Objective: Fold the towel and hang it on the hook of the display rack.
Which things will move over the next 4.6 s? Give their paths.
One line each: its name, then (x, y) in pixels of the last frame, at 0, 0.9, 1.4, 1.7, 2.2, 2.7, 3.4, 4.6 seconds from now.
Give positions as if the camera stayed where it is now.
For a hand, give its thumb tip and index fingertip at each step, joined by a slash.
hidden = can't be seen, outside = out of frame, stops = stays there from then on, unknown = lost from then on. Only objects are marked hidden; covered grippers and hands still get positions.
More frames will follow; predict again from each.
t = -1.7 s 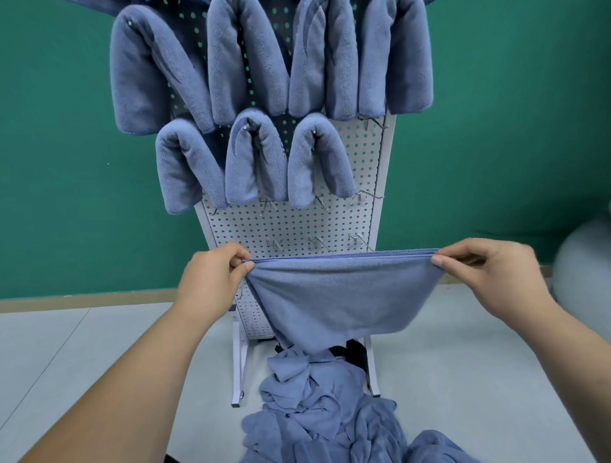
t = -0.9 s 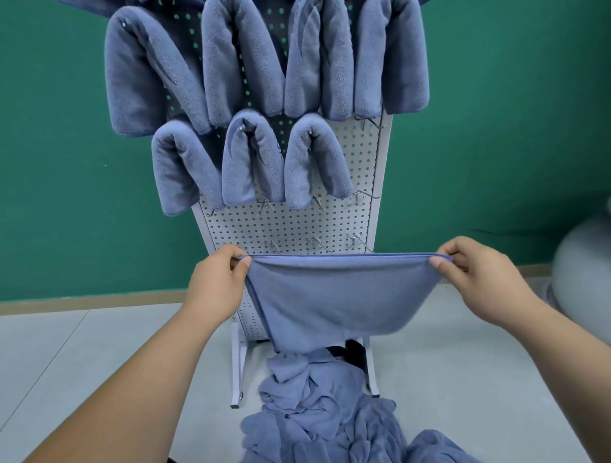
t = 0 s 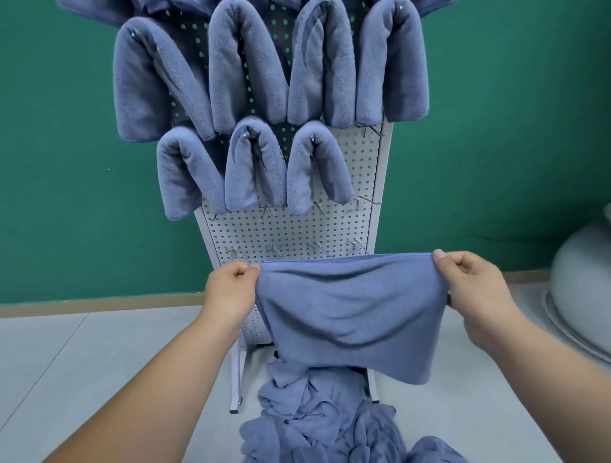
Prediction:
blue towel: (351, 313) (343, 335) (338, 357) (341, 363) (353, 337) (356, 333) (345, 351) (337, 319)
left hand: (257, 262)/(255, 282) (303, 281)/(303, 293) (339, 301)/(337, 299) (327, 307)/(343, 299) (324, 313)/(326, 296) (307, 289)/(302, 288) (284, 300)/(289, 294) (278, 256)/(285, 250)
right hand: (436, 249)/(432, 264) (387, 272)/(382, 281) (349, 299)/(344, 298) (344, 311)/(343, 299) (364, 285)/(361, 283) (390, 285)/(391, 287) (366, 305)/(369, 302) (383, 348)/(402, 331)

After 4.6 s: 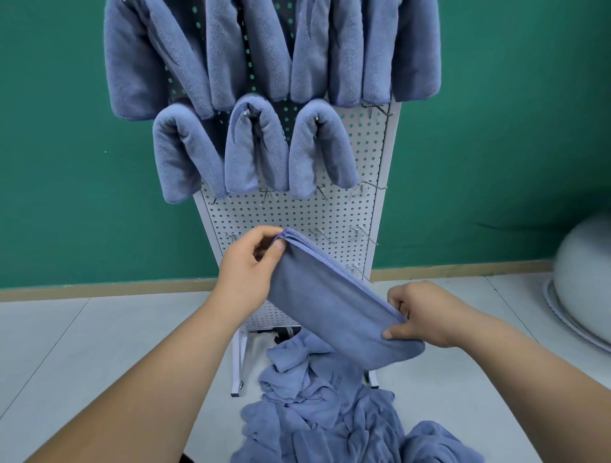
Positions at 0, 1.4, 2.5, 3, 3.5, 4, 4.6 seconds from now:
blue towel: (339, 305) (353, 284) (349, 282) (346, 283) (354, 283) (375, 222) (394, 137)
left hand: (280, 241)/(287, 235) (292, 284)/(291, 262) (275, 256)/(260, 277) (326, 270)/(315, 279) (343, 283)/(343, 265) (372, 240)/(370, 207) (364, 153)/(381, 118)
right hand: (385, 335)/(405, 318) (415, 292)/(408, 264) (408, 263)/(418, 274) (368, 275)/(376, 259) (377, 277)/(367, 263) (389, 231)/(396, 207) (428, 135)/(420, 117)

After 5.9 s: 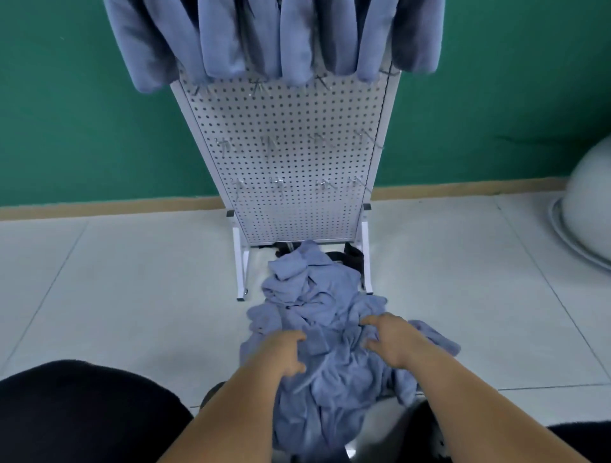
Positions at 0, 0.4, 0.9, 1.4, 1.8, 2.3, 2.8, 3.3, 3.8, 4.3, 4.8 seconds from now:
blue towel: (334, 358) (324, 370) (314, 298) (329, 241) (357, 266) (337, 266) (341, 232) (340, 258) (329, 213) (327, 245) (329, 247)
left hand: (304, 367)/(304, 338) (292, 365)/(292, 366) (317, 248)/(315, 244) (324, 170)/(325, 145) (332, 199)/(330, 185) (310, 173)/(310, 186) (232, 160)/(235, 172) (328, 181)/(324, 189) (228, 163)/(230, 176) (289, 179)/(290, 164) (330, 184)/(332, 162)
right hand: (367, 338)/(363, 322) (346, 363)/(343, 338) (319, 267)/(321, 233) (370, 193)/(366, 155) (379, 199)/(356, 194) (353, 202)/(352, 193) (399, 178)/(406, 186) (347, 187)/(355, 191) (412, 180)/(419, 184) (377, 185)/(360, 168) (354, 184)/(351, 181)

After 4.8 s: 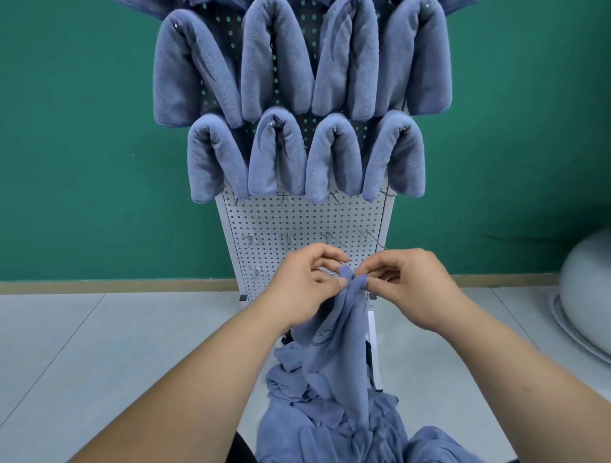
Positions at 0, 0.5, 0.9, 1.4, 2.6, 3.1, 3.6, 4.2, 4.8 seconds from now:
blue towel: (342, 339) (359, 345) (345, 354) (353, 336) (338, 300) (339, 280) (348, 301) (346, 307) (349, 314)
left hand: (342, 281)/(344, 263) (362, 282)/(360, 265) (347, 278)/(349, 263) (324, 263)/(326, 266) (257, 252)/(259, 253) (251, 229)/(252, 231) (261, 230)/(264, 235) (342, 258)/(340, 257) (338, 263)/(353, 259)
right hand: (363, 282)/(360, 281) (366, 282)/(380, 286) (363, 289)/(366, 292) (367, 294)/(370, 287) (416, 250)/(417, 236) (425, 233)/(423, 224) (426, 221)/(418, 236) (360, 258)/(355, 254) (350, 269)/(351, 258)

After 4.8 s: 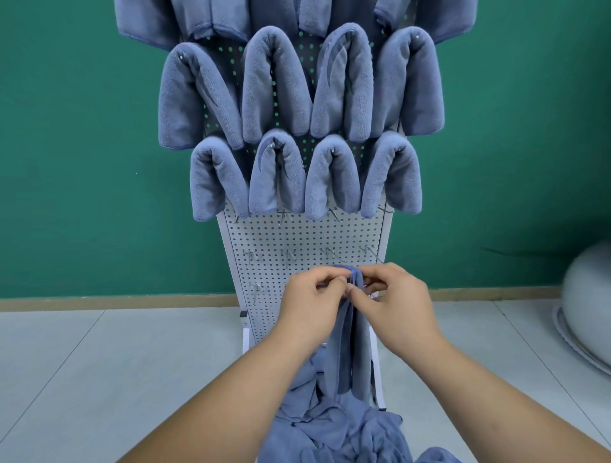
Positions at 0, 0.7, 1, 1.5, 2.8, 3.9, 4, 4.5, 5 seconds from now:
blue towel: (349, 332) (344, 339) (341, 322) (352, 349) (331, 301) (351, 298) (349, 296) (353, 285) (348, 295)
left hand: (337, 281)/(352, 276) (317, 281)/(316, 279) (314, 292)/(309, 284) (323, 309)/(318, 283) (262, 246)/(267, 243) (278, 275)/(280, 265) (291, 290)/(290, 271) (281, 264)/(277, 279) (276, 275)/(263, 287)
right hand: (349, 286)/(350, 275) (391, 285)/(386, 289) (389, 284)/(379, 284) (358, 291)/(354, 293) (395, 332)/(405, 320) (410, 278)/(410, 267) (406, 299)/(405, 274) (417, 273)/(412, 268) (407, 292)/(410, 289)

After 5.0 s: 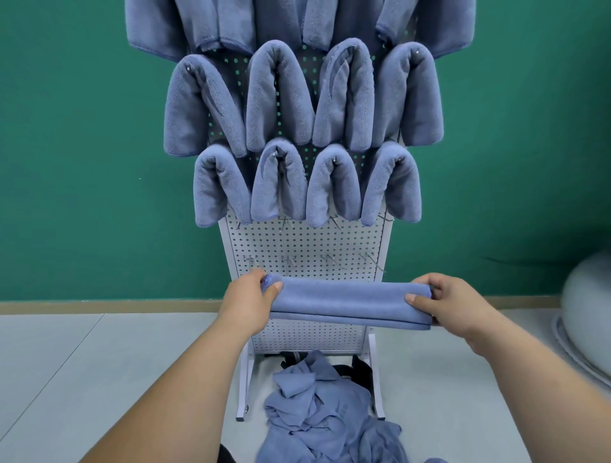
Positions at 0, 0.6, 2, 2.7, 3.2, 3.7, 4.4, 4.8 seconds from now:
blue towel: (348, 303) (341, 298) (225, 239) (242, 248) stops
blue towel: hidden hidden hidden hidden hidden outside outside (349, 435)
left hand: (277, 281)/(263, 293) (322, 288)/(315, 282) (200, 260)/(211, 229) (232, 267)/(235, 266) (245, 343)/(241, 328) outside/(306, 450) outside (337, 379)/(332, 374)
right hand: (407, 300)/(409, 297) (360, 292)/(364, 281) (249, 248)/(241, 226) (253, 264)/(257, 240) (284, 334)/(280, 300) (363, 439)/(356, 410) outside (356, 406)/(364, 414)

